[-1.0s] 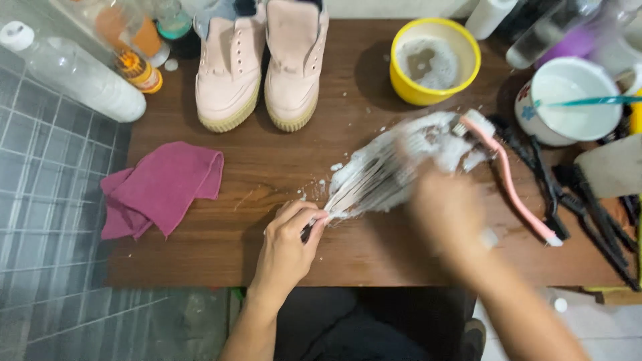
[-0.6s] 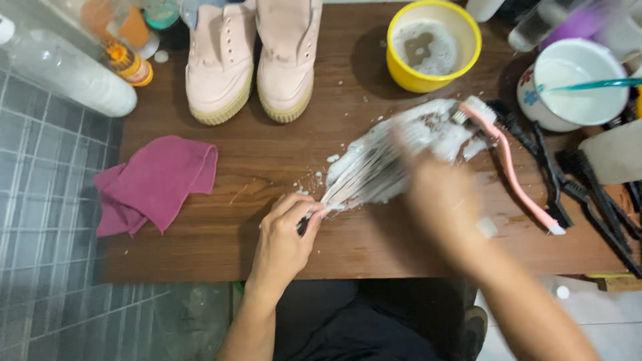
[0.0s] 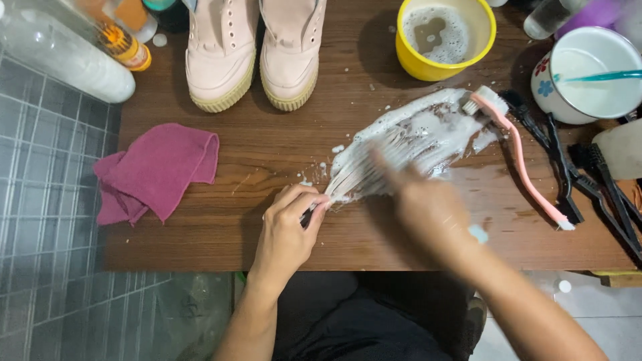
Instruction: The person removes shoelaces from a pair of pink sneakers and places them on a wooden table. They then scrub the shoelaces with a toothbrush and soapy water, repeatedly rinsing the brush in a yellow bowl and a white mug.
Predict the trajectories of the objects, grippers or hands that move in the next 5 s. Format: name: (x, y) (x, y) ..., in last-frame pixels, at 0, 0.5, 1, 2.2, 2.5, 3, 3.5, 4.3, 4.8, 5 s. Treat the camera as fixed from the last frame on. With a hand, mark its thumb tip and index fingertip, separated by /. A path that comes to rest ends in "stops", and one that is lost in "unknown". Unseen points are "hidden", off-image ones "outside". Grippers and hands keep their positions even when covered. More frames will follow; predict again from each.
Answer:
light blue scrub brush: (387, 160) (406, 129) (396, 147) (386, 148) (417, 121) (418, 117) (358, 175) (362, 166) (365, 164) (412, 119)
bundle of pale pink shoelaces: (355, 174) (359, 168) (357, 171) (354, 175) (362, 169) (362, 165) (378, 158) (367, 162) (372, 157) (361, 167)
right hand: (406, 187)/(374, 153) (432, 156)/(401, 121) (416, 184)/(386, 155) (404, 179)/(376, 146) (440, 147)/(414, 116) (425, 163)/(406, 135) (393, 201)/(365, 170) (394, 195)/(361, 164) (394, 191)/(361, 160) (424, 155)/(397, 129)

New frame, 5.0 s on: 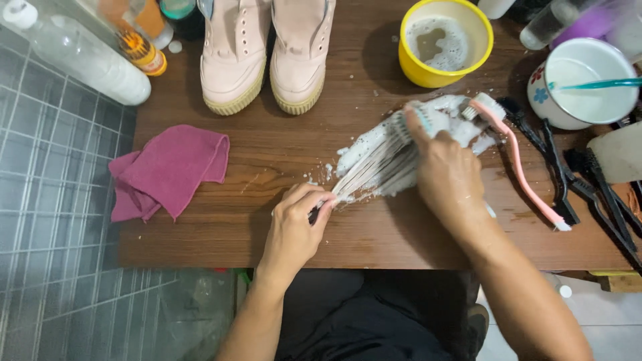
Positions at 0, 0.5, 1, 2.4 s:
light blue scrub brush: (415, 124) (377, 147) (354, 185) (430, 130)
bundle of pale pink shoelaces: (367, 168) (357, 175) (378, 159) (366, 169)
right hand: (427, 158)/(401, 134) (394, 182)/(363, 150) (386, 205)/(358, 175) (451, 165)/(419, 120)

